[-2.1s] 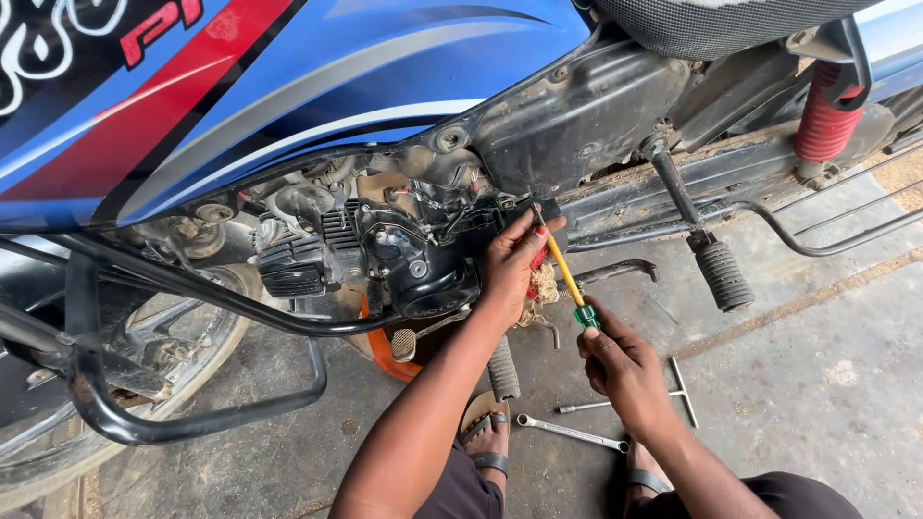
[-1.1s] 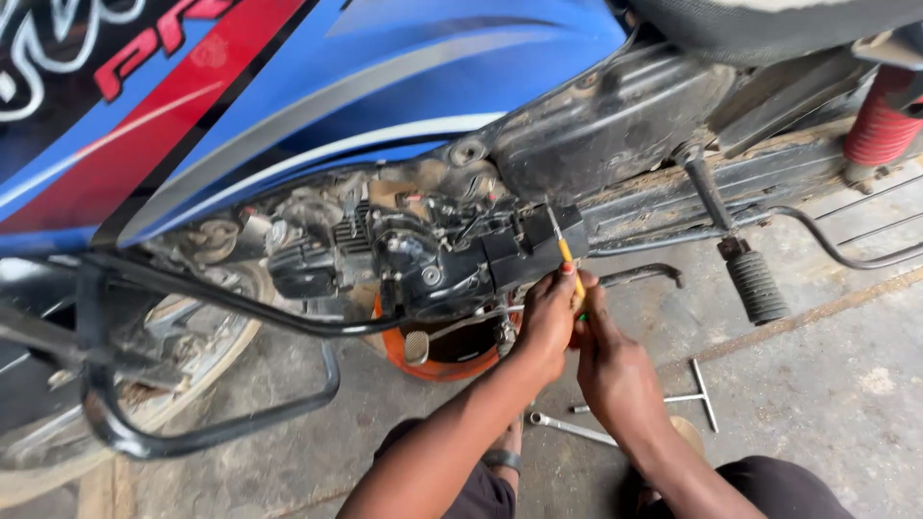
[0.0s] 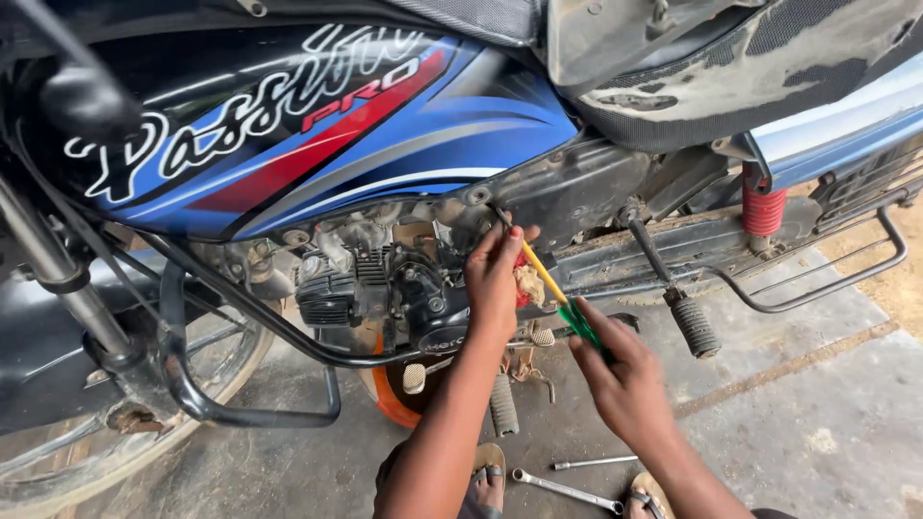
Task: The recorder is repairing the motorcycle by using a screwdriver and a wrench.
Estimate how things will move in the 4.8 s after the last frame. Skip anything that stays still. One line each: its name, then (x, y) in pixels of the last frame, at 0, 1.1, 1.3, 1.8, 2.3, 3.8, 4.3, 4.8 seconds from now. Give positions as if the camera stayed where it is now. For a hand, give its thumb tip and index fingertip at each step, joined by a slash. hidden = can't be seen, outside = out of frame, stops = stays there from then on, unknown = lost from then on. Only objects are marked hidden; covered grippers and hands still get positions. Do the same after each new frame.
screwdriver with green handle and yellow shaft: (549, 284) (529, 288) (529, 285) (530, 285) (529, 261) (631, 305) (619, 306) (646, 307)
red and beige cotton rag: (526, 283) (511, 293) (512, 293) (515, 292) (529, 311) (594, 295) (590, 319) (603, 320)
left hand: (513, 236)/(518, 224) (509, 241)/(498, 214) (507, 242)/(497, 214) (512, 242)/(505, 215) (528, 257)/(539, 262) (598, 257)/(599, 244) (598, 273)/(606, 270) (616, 278)/(615, 265)
right hand: (572, 347)/(577, 302) (539, 336)/(550, 296) (538, 337)/(549, 297) (553, 334)/(553, 300) (542, 320)/(539, 276) (655, 340)/(644, 315) (639, 322)/(626, 324) (670, 350)/(674, 316)

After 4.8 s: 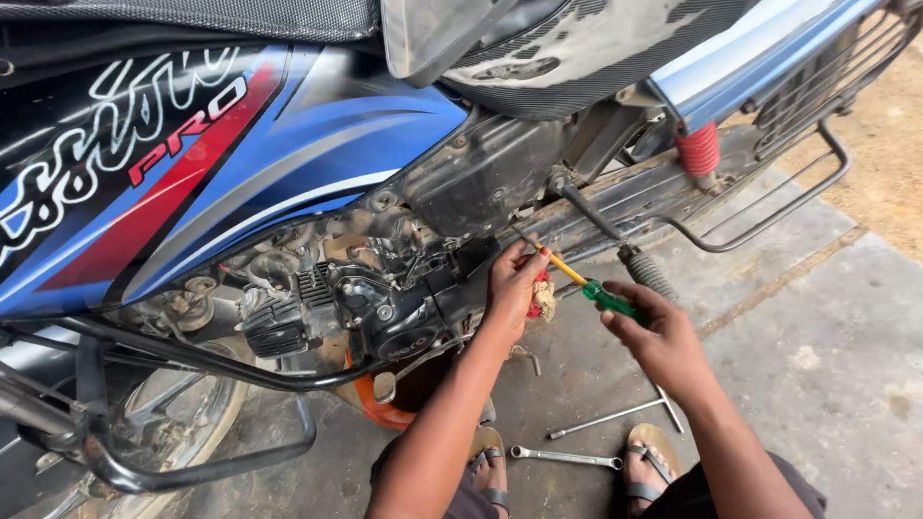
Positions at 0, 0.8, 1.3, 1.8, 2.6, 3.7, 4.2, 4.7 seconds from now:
screwdriver with green handle and yellow shaft: (575, 277) (650, 192) (643, 187) (647, 190) (637, 194) (526, 240) (521, 241) (527, 231)
red and beige cotton rag: (541, 297) (599, 207) (598, 201) (599, 204) (516, 368) (484, 370) (485, 368) (492, 376)
left hand: (544, 252)/(543, 238) (599, 159)/(594, 139) (599, 150)/(593, 130) (604, 157)/(597, 135) (529, 374)/(529, 350) (497, 375)/(494, 354) (493, 374)/(494, 355) (504, 383)/(505, 360)
right hand: (599, 319)/(601, 282) (692, 233)/(700, 208) (673, 228)/(682, 201) (682, 222)/(684, 203) (659, 240)/(661, 196) (554, 291)/(554, 258) (552, 288)/(551, 255) (547, 247)/(542, 238)

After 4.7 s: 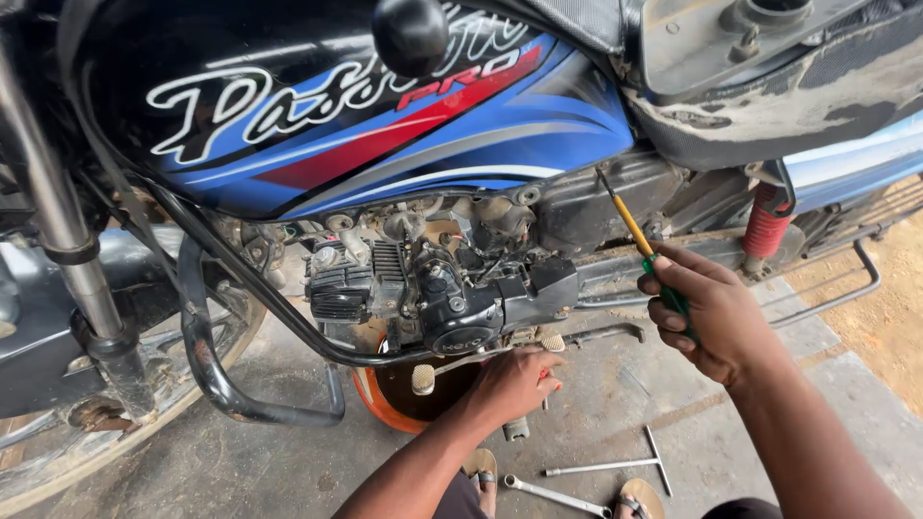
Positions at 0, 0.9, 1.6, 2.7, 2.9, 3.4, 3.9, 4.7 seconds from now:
screwdriver with green handle and yellow shaft: (642, 242) (644, 244) (648, 244) (654, 219) (633, 227) (581, 332) (578, 320) (583, 322)
red and beige cotton rag: (544, 375) (539, 370) (541, 369) (565, 368) (592, 357) (556, 307) (562, 298) (558, 329)
left hand: (556, 383)/(559, 362) (551, 378)/(553, 357) (554, 379)/(555, 358) (578, 380)/(580, 358) (596, 345)/(611, 331) (541, 270)/(554, 257) (548, 266)/(558, 259) (571, 294)/(573, 301)
right hand: (663, 258)/(649, 253) (658, 293)/(660, 256) (681, 283)/(664, 253) (658, 275)/(651, 246) (658, 292)/(658, 248) (603, 365)/(595, 348) (599, 355)/(588, 339) (602, 368)/(606, 332)

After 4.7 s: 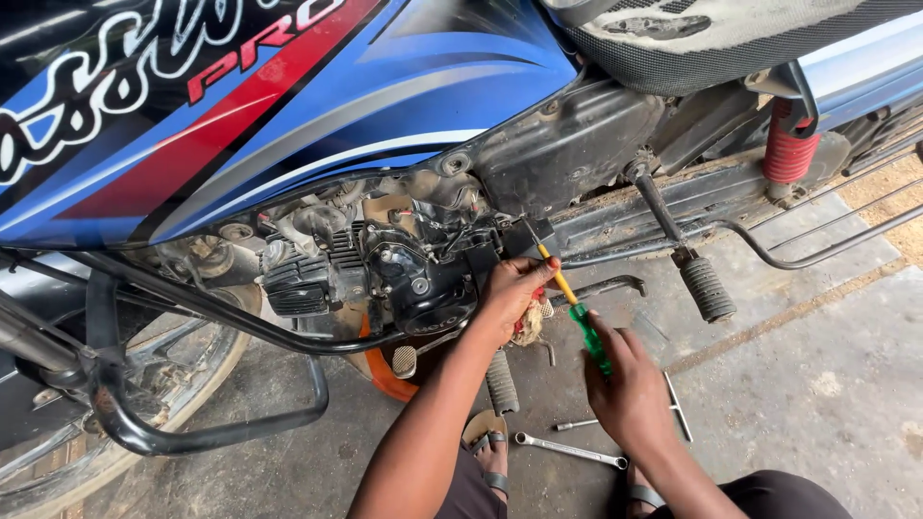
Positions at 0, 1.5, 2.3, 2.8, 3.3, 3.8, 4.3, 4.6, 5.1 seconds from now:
screwdriver with green handle and yellow shaft: (570, 297) (624, 285) (633, 277) (634, 276) (635, 280) (639, 287) (643, 285) (642, 280) (603, 300)
red and beige cotton rag: (529, 317) (573, 285) (583, 280) (599, 314) (524, 459) stops
left hand: (556, 263)/(561, 270) (581, 240)/(591, 222) (603, 233)/(584, 203) (629, 266)/(638, 269) (616, 282)/(620, 302) (623, 257)/(633, 260) (629, 249)/(642, 249) (626, 241)/(638, 236) (570, 237)/(582, 235)
right hand: (588, 353)/(594, 309) (653, 332)/(647, 307) (659, 324)/(654, 301) (660, 329)/(676, 287) (649, 340)/(658, 302) (668, 343)/(672, 313) (698, 328)/(665, 311) (675, 335)/(660, 312) (632, 357)/(621, 340)

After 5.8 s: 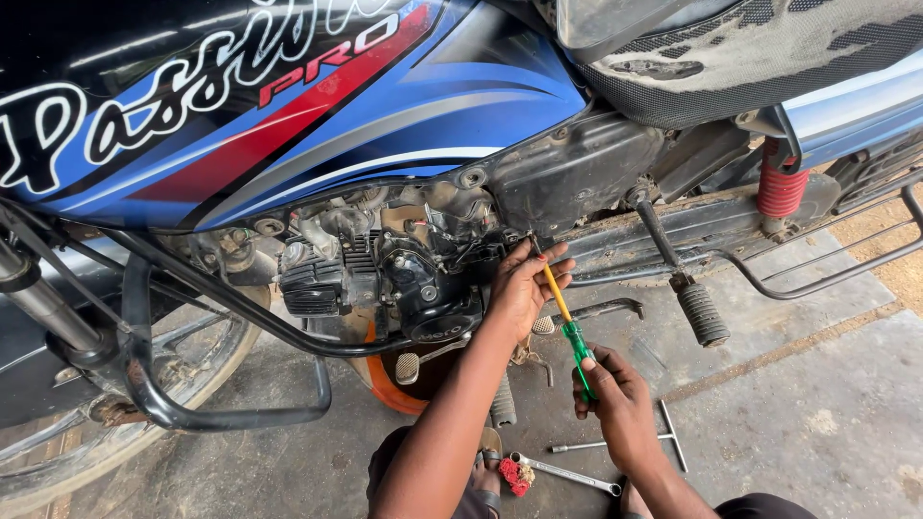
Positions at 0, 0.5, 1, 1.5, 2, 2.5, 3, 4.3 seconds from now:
screwdriver with green handle and yellow shaft: (564, 311) (565, 309) (568, 310) (567, 311) (596, 310) (612, 304) (656, 295) (631, 302)
left hand: (541, 257)/(540, 233) (542, 257)/(540, 240) (549, 258)/(560, 260) (540, 253)/(551, 239) (529, 236)/(537, 237) (528, 242)/(536, 237) (578, 242)/(582, 242) (612, 244)/(618, 250)
right hand: (589, 362)/(575, 354) (585, 360)/(581, 348) (585, 372)/(594, 338) (602, 353)/(583, 357) (618, 369)/(629, 340) (629, 361)/(642, 336) (666, 348)/(678, 328) (639, 354)/(653, 322)

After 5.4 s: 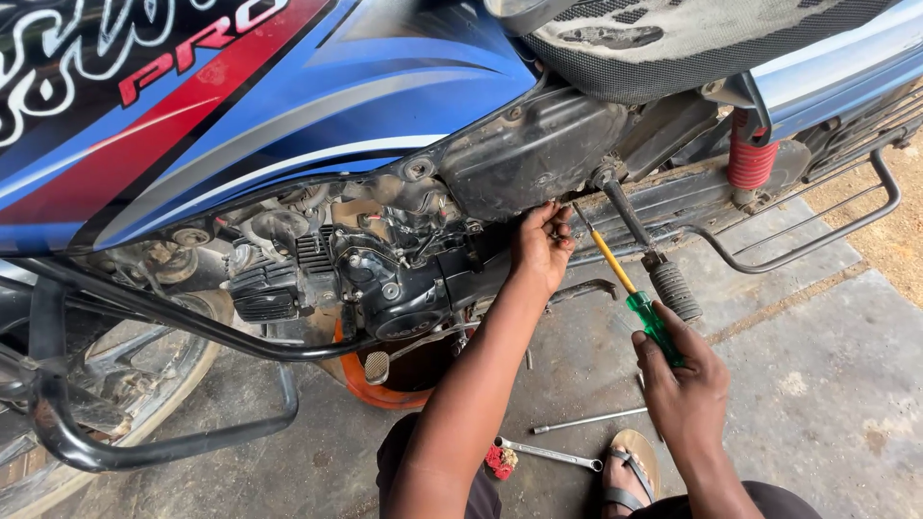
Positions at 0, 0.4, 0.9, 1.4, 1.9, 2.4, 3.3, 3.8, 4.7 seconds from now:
screwdriver with green handle and yellow shaft: (626, 283) (626, 282) (628, 281) (627, 271) (616, 271) (620, 269) (502, 267) (491, 267) (490, 271)
left hand: (550, 205)/(556, 206) (549, 204)/(556, 206) (557, 208)/(571, 204) (514, 245)/(523, 241) (385, 248)/(396, 240) (389, 249)/(396, 228) (454, 206)/(446, 174) (469, 220)/(442, 172) (435, 186)/(378, 179)
right hand: (640, 338)/(658, 306) (639, 337)/(655, 305) (641, 335)/(658, 302) (644, 328)/(658, 294) (632, 325)/(645, 292) (635, 327)/(652, 294) (519, 341)/(530, 298) (513, 333)/(522, 289) (513, 343)/(520, 293)

